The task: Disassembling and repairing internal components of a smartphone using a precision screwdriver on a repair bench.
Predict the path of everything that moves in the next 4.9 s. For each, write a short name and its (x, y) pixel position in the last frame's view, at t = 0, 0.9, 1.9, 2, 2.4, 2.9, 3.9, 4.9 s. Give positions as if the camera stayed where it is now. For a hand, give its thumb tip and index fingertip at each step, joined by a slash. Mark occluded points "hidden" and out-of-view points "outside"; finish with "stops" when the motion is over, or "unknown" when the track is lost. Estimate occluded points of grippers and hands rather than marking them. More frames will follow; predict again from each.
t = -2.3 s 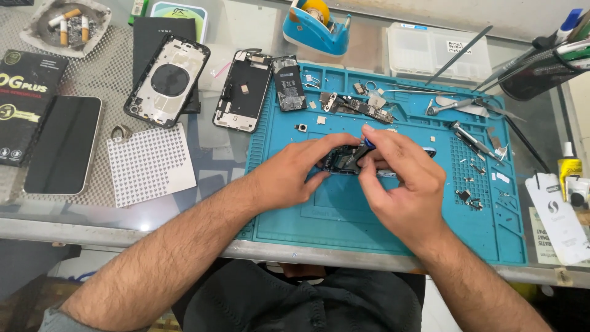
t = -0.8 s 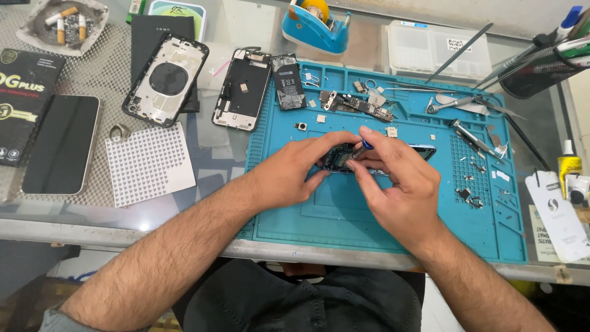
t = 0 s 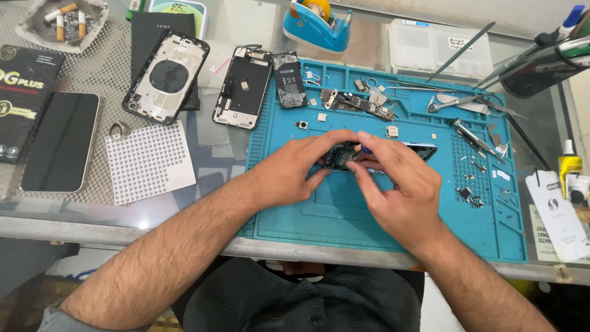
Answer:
blue-capped precision screwdriver: (358, 154) (410, 201) (407, 190) stops
black tweezers: (527, 141) (527, 141) (529, 130) (526, 130) (575, 112) (367, 180) (358, 176) (358, 176)
right hand: (355, 161)/(359, 137) (421, 210)/(404, 194) (542, 137)/(544, 121) (532, 145)/(535, 128) (585, 137)/(572, 119) (375, 191)/(368, 182) (372, 191)/(365, 180) (373, 193)/(363, 182)

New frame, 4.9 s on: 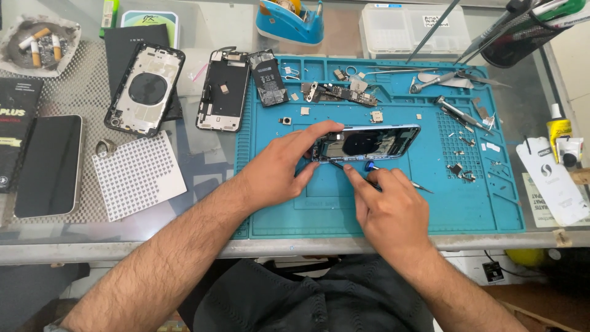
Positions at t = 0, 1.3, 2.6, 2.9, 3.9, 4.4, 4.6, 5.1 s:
blue-capped precision screwdriver: (398, 178) (398, 178) (398, 178) (398, 178) (398, 178) (389, 172) (383, 142) (339, 136)
black tweezers: (343, 169) (344, 169) (390, 180) (497, 100) (462, 102) stops
right hand: (361, 184)/(349, 174) (357, 180)/(348, 173) (393, 185)/(390, 177) (498, 111)/(495, 97) (442, 128)/(441, 126) (390, 184)/(383, 166) (379, 157)/(385, 110) (333, 142)/(343, 112)

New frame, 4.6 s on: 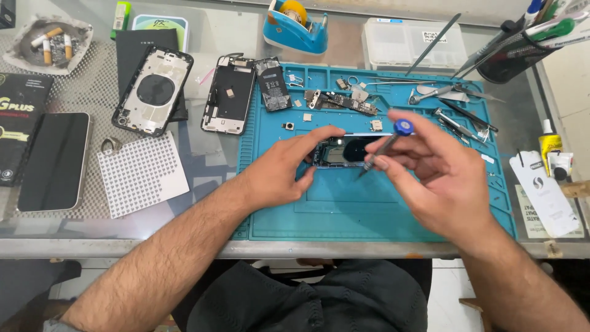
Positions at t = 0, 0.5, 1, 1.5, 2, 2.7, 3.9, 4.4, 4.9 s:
blue-capped precision screwdriver: (383, 148) (342, 141) (341, 140) (340, 140) (339, 139) (334, 139) stops
left hand: (312, 171)/(342, 134) (311, 172)/(340, 129) (311, 172)/(338, 131) (311, 173)/(338, 130) (310, 172)/(336, 130) (315, 174)/(330, 128) stops
right hand: (379, 162)/(387, 117) (335, 147)/(346, 118) (333, 144)/(344, 116) (333, 144)/(343, 115) (333, 143)/(342, 115) (329, 142)/(334, 116) (334, 140)/(331, 117) (325, 144)/(332, 116) (322, 147)/(331, 117)

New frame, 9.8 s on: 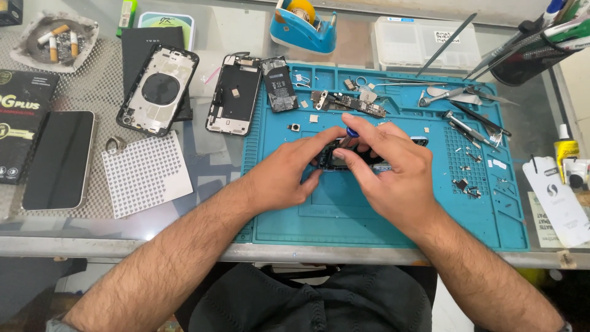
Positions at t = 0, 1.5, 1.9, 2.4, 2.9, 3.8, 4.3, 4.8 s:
blue-capped precision screwdriver: (346, 143) (379, 204) (361, 216) stops
black tweezers: (480, 118) (480, 118) (480, 118) (479, 112) (408, 176) (342, 177) stops
right hand: (338, 150)/(346, 118) (378, 216)/(366, 196) (436, 173)/(422, 156) (477, 119)/(475, 108) (415, 196)/(405, 174) (355, 187)/(348, 176) (358, 187)/(346, 177) (360, 184)/(344, 176)

